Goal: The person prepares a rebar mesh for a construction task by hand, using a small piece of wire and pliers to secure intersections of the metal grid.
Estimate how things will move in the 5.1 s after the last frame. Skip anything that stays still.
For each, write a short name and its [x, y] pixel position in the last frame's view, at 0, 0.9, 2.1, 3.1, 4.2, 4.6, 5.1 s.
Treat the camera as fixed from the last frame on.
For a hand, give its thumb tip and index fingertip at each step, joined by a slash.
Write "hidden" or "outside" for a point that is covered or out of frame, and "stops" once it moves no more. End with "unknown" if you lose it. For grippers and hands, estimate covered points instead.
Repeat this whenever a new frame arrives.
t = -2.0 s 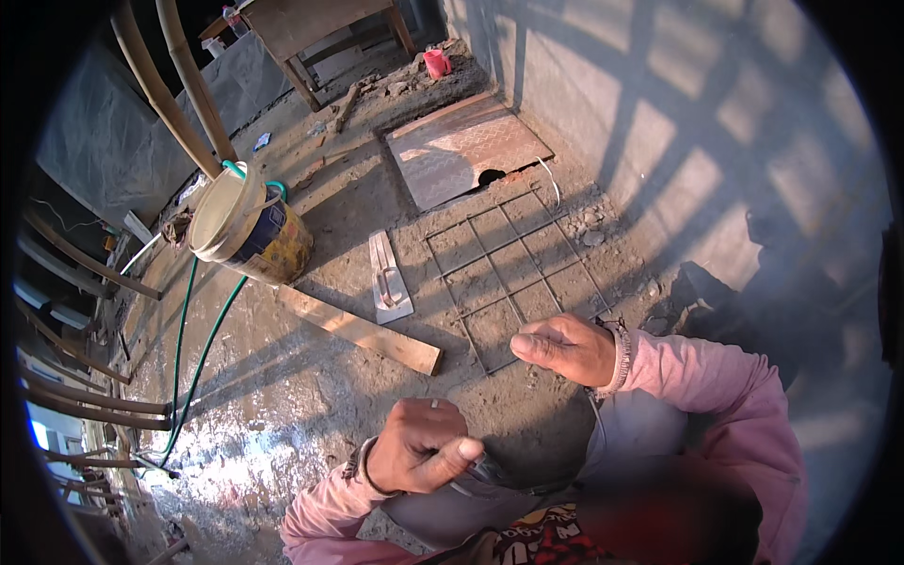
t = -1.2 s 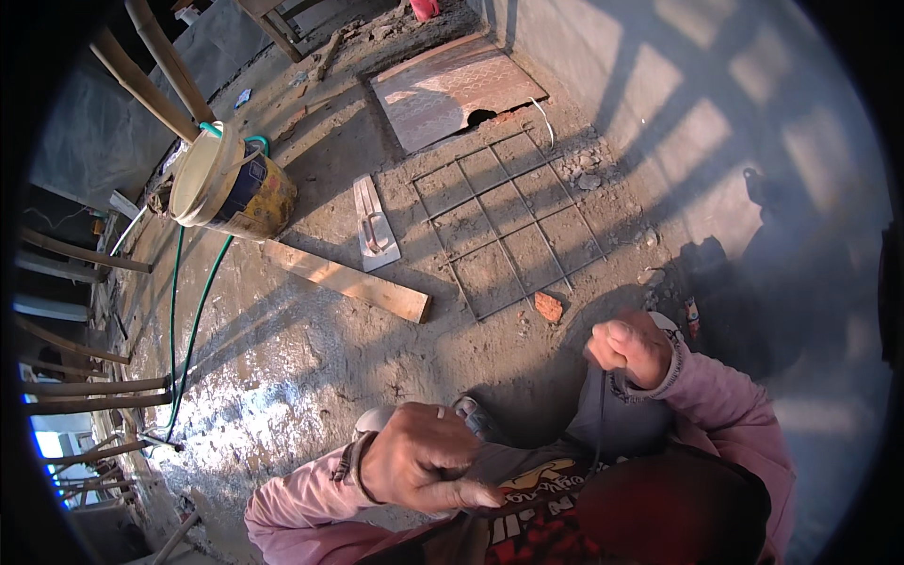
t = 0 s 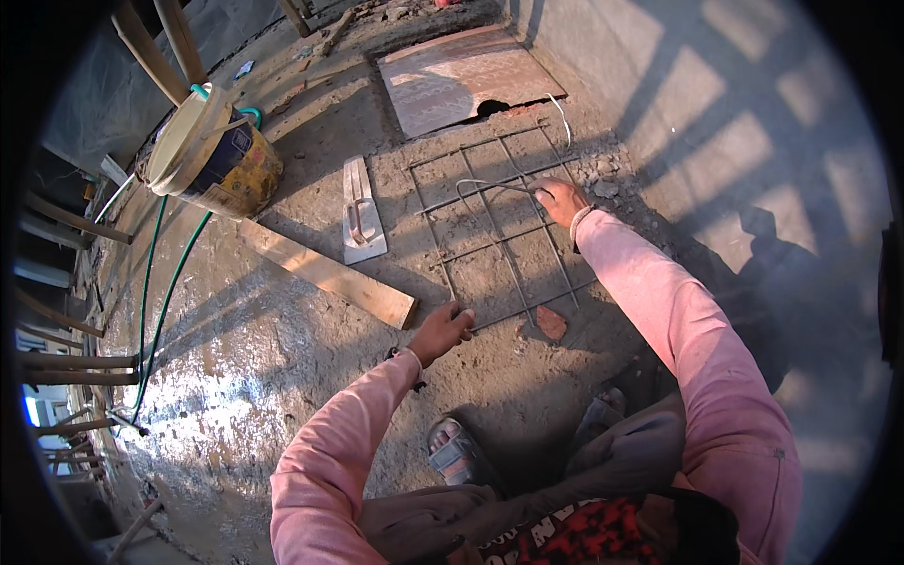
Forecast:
bent looped steel rod: [497, 185] [498, 183] [519, 185] [521, 196] [506, 215] [513, 209] [505, 205]
left hand: [473, 312]/[470, 319] [481, 317]/[471, 324] [490, 326]/[480, 330] [495, 332]/[486, 338] [482, 302]/[471, 290] [489, 260]/[482, 250] [483, 242]/[476, 237]
right hand: [538, 193]/[534, 184] [543, 192]/[543, 191] [542, 180]/[548, 186] [510, 216]/[512, 223] [505, 225]/[506, 229] [603, 216]/[600, 216] [615, 233]/[611, 230]

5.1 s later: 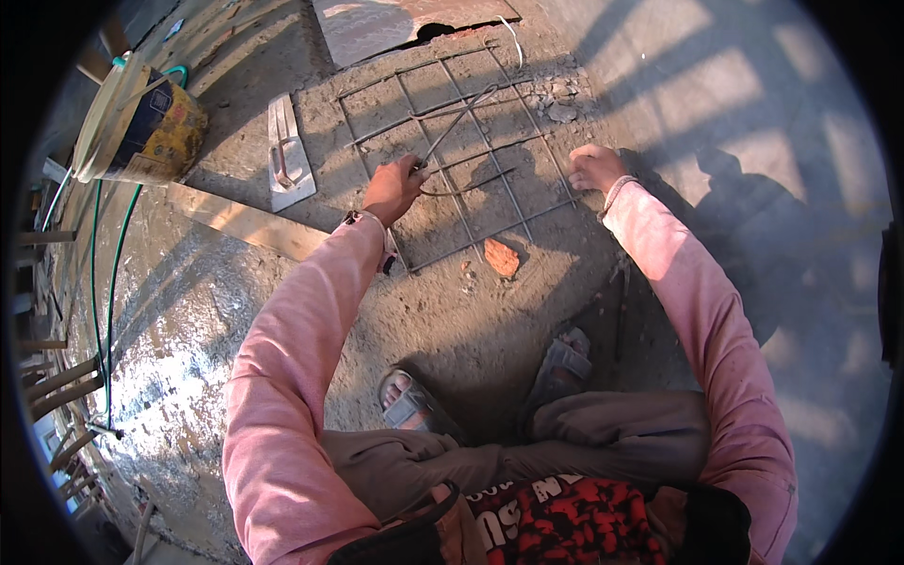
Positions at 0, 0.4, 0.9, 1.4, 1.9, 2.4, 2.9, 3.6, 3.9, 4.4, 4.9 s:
bent looped steel rod: [449, 130] [449, 130] [447, 133] [451, 132] [443, 126] [443, 130] [442, 131] [438, 133] [439, 133] [451, 132] [471, 100]
left hand: [425, 171]/[417, 167] [425, 171]/[424, 172] [423, 175]/[421, 177] [427, 180]/[422, 185] [427, 174]/[424, 177] [428, 178]/[426, 175] [427, 183]/[421, 185] [426, 188]/[422, 172] [425, 185]/[420, 171] [437, 180]/[431, 171] [440, 170]/[440, 166]
right hand: [577, 161]/[571, 158] [570, 166]/[565, 166] [573, 176]/[572, 179] [572, 182]/[571, 184] [570, 183]/[569, 184] [566, 186]/[565, 187] [564, 188]/[565, 190] [563, 189]/[564, 191] [560, 190]/[561, 192] [557, 191]/[558, 193] [560, 121]/[557, 112]

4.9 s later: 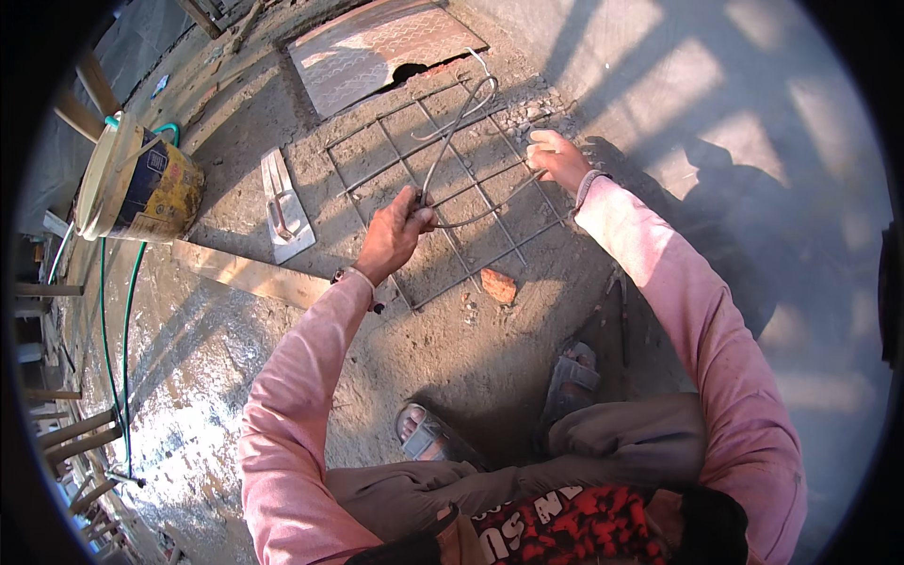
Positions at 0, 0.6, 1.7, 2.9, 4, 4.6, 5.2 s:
bent looped steel rod: [446, 141] [489, 254] [528, 327] [551, 348] [551, 358] [550, 356] [527, 321]
left hand: [426, 212]/[426, 208] [445, 262]/[453, 247] [533, 410]/[519, 392] [517, 410]/[513, 400] [505, 403]/[495, 397] [507, 404]/[491, 392] [422, 251]/[414, 287]
right hand: [535, 148]/[532, 138] [512, 133]/[516, 162] [536, 284]/[549, 277] [564, 306]/[572, 310] [564, 333]/[568, 348] [556, 338]/[561, 340] [545, 229]/[528, 238]

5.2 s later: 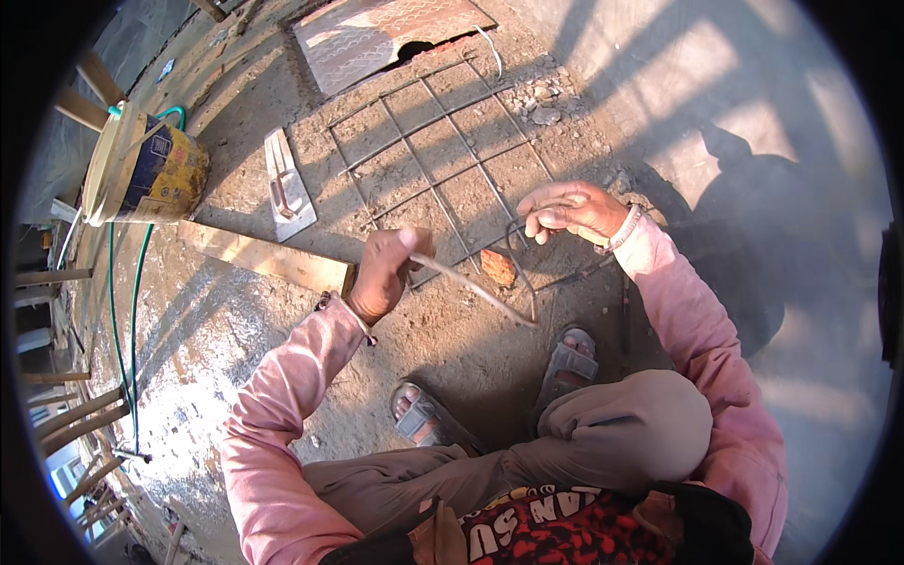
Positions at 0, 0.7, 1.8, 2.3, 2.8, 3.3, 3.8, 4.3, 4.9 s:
bent looped steel rod: [520, 304] [502, 196] [429, 126] [423, 134] stops
left hand: [411, 228]/[405, 265] [459, 204]/[460, 199] [398, 129]/[402, 132] [416, 182]/[412, 181] [415, 180]/[407, 188] [411, 182]/[407, 187] [408, 195]/[399, 195] [468, 284]/[465, 269] [479, 189]/[493, 184]
right hand: [543, 209]/[527, 217] [497, 134]/[500, 145] [548, 332]/[544, 329] [550, 329]/[547, 325] [552, 327]/[547, 323] [554, 326]/[550, 322] [558, 246]/[554, 234] [575, 250]/[570, 245] [512, 173]/[517, 157]

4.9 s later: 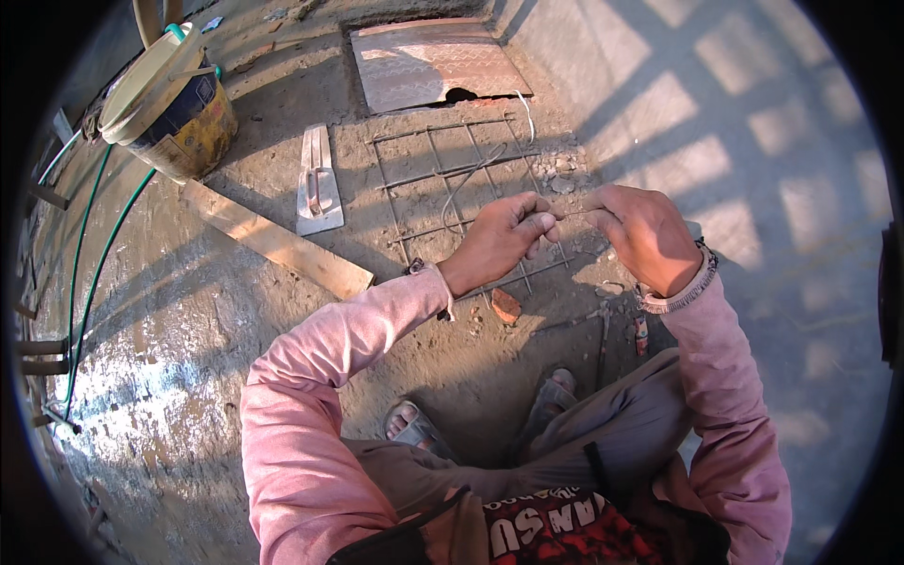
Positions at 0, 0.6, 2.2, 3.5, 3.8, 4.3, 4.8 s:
short thin tie wire: [572, 215] [538, 267] [539, 212] [551, 238] [549, 212] [541, 201] [529, 228]
left hand: [556, 228]/[560, 227] [533, 270]/[530, 274] [530, 210]/[531, 201] [537, 238]/[537, 244] [529, 209]/[545, 213] [531, 202]/[534, 213] [529, 225]/[524, 238]
right hand: [597, 221]/[599, 212] [555, 261]/[558, 259] [558, 210]/[548, 215] [566, 217]/[566, 217] [569, 197]/[573, 189] [558, 198]/[551, 195] [537, 239]/[546, 228]

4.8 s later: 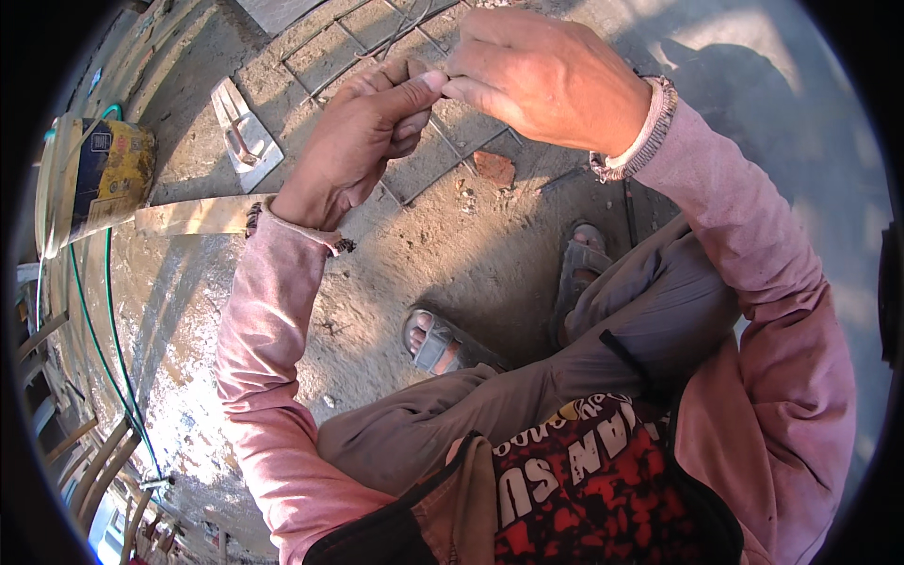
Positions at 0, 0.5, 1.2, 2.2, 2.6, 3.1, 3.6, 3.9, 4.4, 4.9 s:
short thin tie wire: [444, 76] [477, 158] [487, 152] [484, 76] [472, 82] [465, 81] stops
left hand: [442, 73]/[444, 92] [470, 158]/[482, 174] [489, 159]/[488, 173] [454, 87]/[445, 83] [455, 92]/[447, 85] [441, 90]/[443, 79] [440, 94]/[448, 82] stops
right hand: [460, 87]/[470, 68] [485, 167]/[493, 152] [494, 150]/[501, 146] [494, 76]/[497, 78] [481, 78]/[486, 80] [476, 81]/[480, 80] [476, 80]/[478, 81] [482, 75]/[481, 73] [477, 79]/[479, 80] [469, 82]/[474, 85]

